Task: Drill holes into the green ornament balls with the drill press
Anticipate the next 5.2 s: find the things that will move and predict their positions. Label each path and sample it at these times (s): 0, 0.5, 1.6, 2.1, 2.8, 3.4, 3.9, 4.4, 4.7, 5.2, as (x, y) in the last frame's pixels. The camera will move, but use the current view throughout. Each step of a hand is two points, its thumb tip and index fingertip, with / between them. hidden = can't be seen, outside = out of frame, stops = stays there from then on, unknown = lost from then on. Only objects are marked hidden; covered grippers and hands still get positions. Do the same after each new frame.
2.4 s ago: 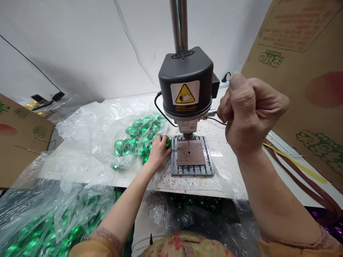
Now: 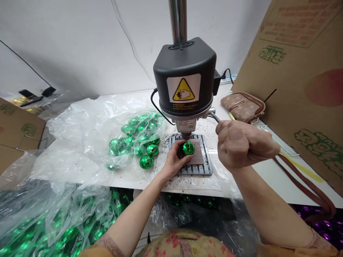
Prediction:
drill press feed lever: (215, 118) (216, 121) (215, 113) (218, 112) (218, 111) (218, 114) (216, 116) (216, 119) (217, 118) (218, 114)
green ornament ball: (146, 162) (146, 162) (146, 163) (178, 148) (189, 148) (189, 149) (189, 148) (189, 148) (189, 148) (185, 156)
left hand: (193, 155)/(187, 142) (192, 155)/(186, 142) (152, 163)/(148, 155) (175, 146)/(175, 139) (190, 154)/(186, 141) (192, 155)/(186, 141) (193, 155)/(187, 141) (192, 154)/(187, 142) (192, 154)/(187, 142) (191, 162)/(182, 150)
right hand: (223, 128)/(241, 152) (219, 134)/(235, 155) (242, 60)/(234, 105) (239, 61)/(233, 107) (237, 56)/(232, 104) (235, 99)/(233, 138) (231, 116)/(237, 145) (224, 129)/(243, 151) (220, 132)/(239, 153) (234, 69)/(236, 114)

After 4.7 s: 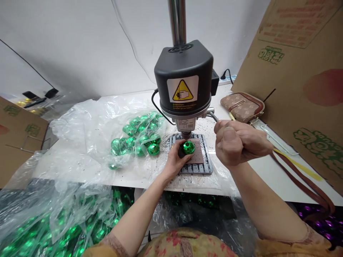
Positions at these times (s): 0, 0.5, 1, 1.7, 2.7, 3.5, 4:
drill press feed lever: (215, 118) (215, 113) (213, 114) (216, 113) (220, 112) (216, 114) (215, 117)
green ornament ball: (189, 147) (184, 153) hidden hidden hidden hidden hidden
green ornament ball: (154, 149) (154, 149) (154, 149) (167, 146) (187, 148) stops
left hand: (192, 153)/(187, 142) (191, 161)/(182, 149) (189, 189)/(192, 183) (170, 144)/(167, 136) (191, 153)/(186, 140) stops
right hand: (218, 131)/(237, 151) (229, 72)/(232, 114) (234, 74)/(231, 114) (233, 73)/(230, 115) (229, 71)/(233, 115) (231, 112)/(234, 140) (223, 125)/(237, 148)

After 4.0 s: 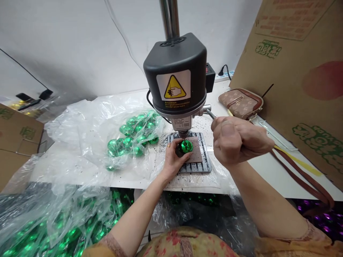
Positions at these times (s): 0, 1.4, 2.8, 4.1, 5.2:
drill press feed lever: (211, 115) (208, 108) (212, 108) (210, 114) (208, 110)
green ornament ball: (154, 140) (154, 140) (183, 143) (186, 147) (214, 209)
left hand: (190, 152)/(184, 141) (169, 158)/(173, 154) (184, 146)/(179, 137) (190, 153)/(183, 141) (209, 218)/(219, 210)
right hand: (220, 123)/(235, 147) (227, 53)/(223, 102) (229, 53)/(225, 103) (223, 124)/(234, 146) (228, 58)/(226, 105)

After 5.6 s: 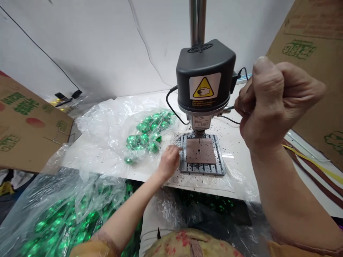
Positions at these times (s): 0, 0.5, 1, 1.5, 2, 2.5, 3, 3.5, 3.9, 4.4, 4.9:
drill press feed lever: (232, 108) (232, 108) (236, 107) (237, 105) (237, 103) (234, 109) (233, 112) (233, 114) (235, 106) (232, 107) (232, 108)
green ornament ball: (158, 138) (167, 136) (196, 143) (200, 144) (202, 146) (202, 145) (202, 145) (202, 145) (199, 146) (227, 208) hidden
left hand: (176, 153)/(184, 151) (171, 139)/(170, 131) (197, 148)/(193, 137) (201, 150)/(196, 139) (205, 152)/(199, 139) (205, 152)/(199, 140) (205, 152)/(198, 141) (205, 152)/(197, 141) (202, 151)/(195, 141) (226, 230)/(237, 219) (168, 141)/(168, 144)
right hand: (259, 63)/(250, 103) (261, 61)/(250, 104) (259, 62)/(252, 104) (254, 48)/(248, 95) (254, 39)/(245, 85) (254, 100)/(248, 135) (248, 117)/(258, 143) (237, 127)/(252, 149) (248, 63)/(249, 103) (260, 55)/(249, 99) (257, 59)/(248, 99)

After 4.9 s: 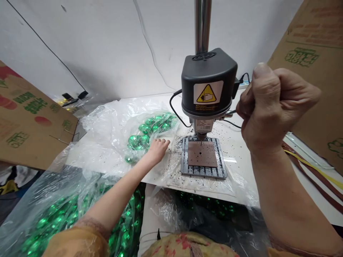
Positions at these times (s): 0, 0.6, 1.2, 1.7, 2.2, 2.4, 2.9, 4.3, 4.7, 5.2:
drill press feed lever: (233, 112) (235, 112) (237, 112) (240, 112) (240, 111) (240, 109) (236, 114) hidden (235, 108) (233, 109)
green ornament ball: (160, 146) (162, 145) (187, 145) (199, 144) (204, 147) (205, 148) (205, 147) (204, 147) (199, 148) (191, 156)
left hand: (170, 142)/(170, 146) (161, 151)/(166, 143) (184, 139)/(186, 136) (198, 149)/(195, 138) (205, 155)/(199, 141) (205, 156)/(201, 142) (206, 156)/(201, 142) (206, 155)/(199, 142) (202, 154)/(195, 144) (197, 162)/(187, 149)
right hand: (258, 68)/(249, 105) (258, 70)/(252, 109) (261, 70)/(254, 110) (258, 74)/(254, 113) (260, 70)/(254, 111) (256, 61)/(252, 102) (253, 108)/(248, 140) unknown

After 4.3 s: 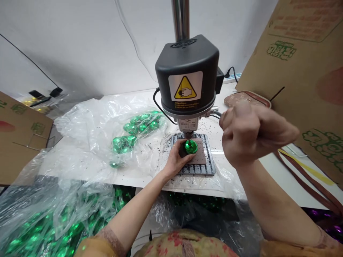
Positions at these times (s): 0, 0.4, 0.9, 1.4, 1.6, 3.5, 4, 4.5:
green ornament ball: (191, 147) (186, 149) (179, 157) (213, 211) hidden hidden hidden hidden
left hand: (195, 153)/(188, 141) (191, 153)/(183, 142) (185, 162)/(175, 149) (210, 227)/(222, 226) (206, 220)/(219, 218) (153, 119)/(143, 116) unknown

